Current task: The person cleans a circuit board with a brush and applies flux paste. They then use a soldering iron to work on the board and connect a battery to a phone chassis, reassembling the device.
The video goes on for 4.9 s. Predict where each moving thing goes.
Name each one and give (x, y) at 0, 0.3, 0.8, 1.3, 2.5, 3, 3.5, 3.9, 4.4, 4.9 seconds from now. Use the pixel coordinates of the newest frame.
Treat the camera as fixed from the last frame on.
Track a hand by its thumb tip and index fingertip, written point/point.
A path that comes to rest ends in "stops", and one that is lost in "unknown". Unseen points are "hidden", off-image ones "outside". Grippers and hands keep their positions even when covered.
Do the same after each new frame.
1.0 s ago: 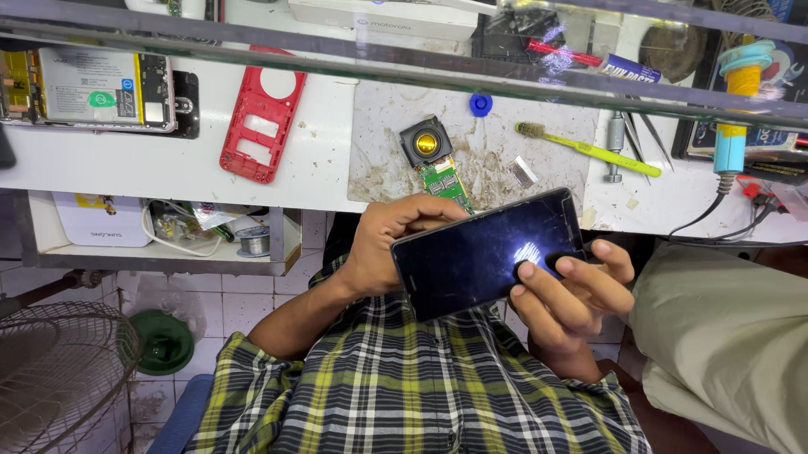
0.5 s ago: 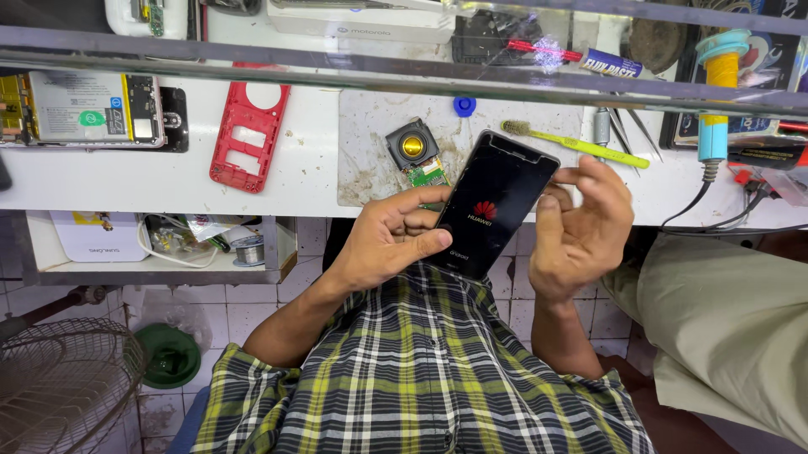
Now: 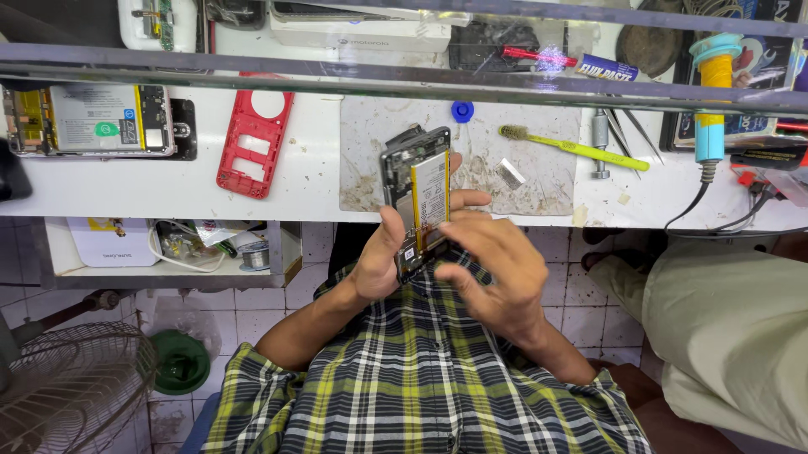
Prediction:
black smartphone with exposed battery: (418, 202) (430, 214) (440, 217) (441, 210) (440, 225) (481, 215) (425, 214) (390, 241) (475, 294) (540, 277)
left hand: (386, 218)/(452, 162) (418, 221)/(455, 188) (444, 224)/(445, 207) (444, 233)/(444, 202) (420, 246)/(442, 162) (460, 226)/(461, 192) (429, 272)/(431, 246) (401, 289)/(402, 272) (446, 290)/(465, 278) (533, 288)/(552, 274)
right hand: (441, 263)/(465, 222) (458, 243)/(455, 210) (465, 241)/(462, 218) (471, 237)/(467, 206) (484, 228)/(448, 212) (489, 244)/(459, 259) (478, 266)/(471, 234) (505, 241)/(506, 248) (570, 212)/(562, 213) (602, 230)/(577, 235)

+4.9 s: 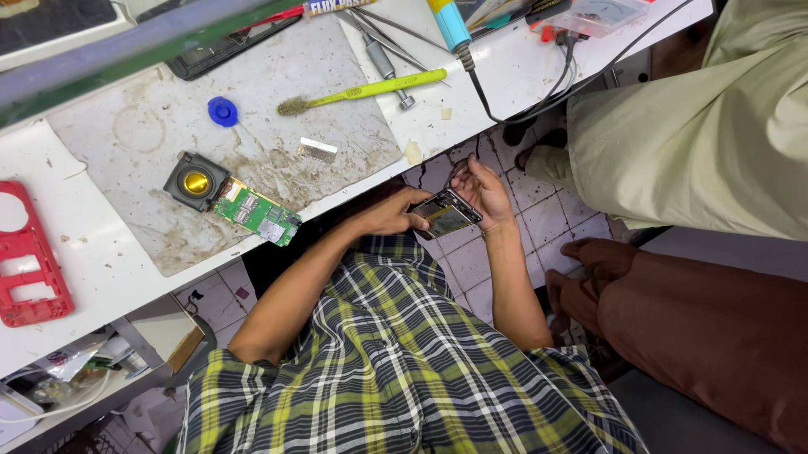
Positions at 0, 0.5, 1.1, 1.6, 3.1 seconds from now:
black smartphone with exposed battery: (443, 213) (430, 237) (414, 239) (191, 203) (177, 206)
dark charging cable with metal plugs: (460, 170) (528, 190) (649, 224) (331, 233) (287, 251)
left hand: (441, 226)/(452, 204) (425, 263)/(423, 247) (400, 271)/(399, 246) (239, 240)/(218, 204) (242, 237)/(198, 208)
right hand: (470, 141)/(452, 157) (546, 168)/(540, 179) (670, 202)/(672, 194) (328, 245)/(322, 226) (279, 251)/(273, 232)

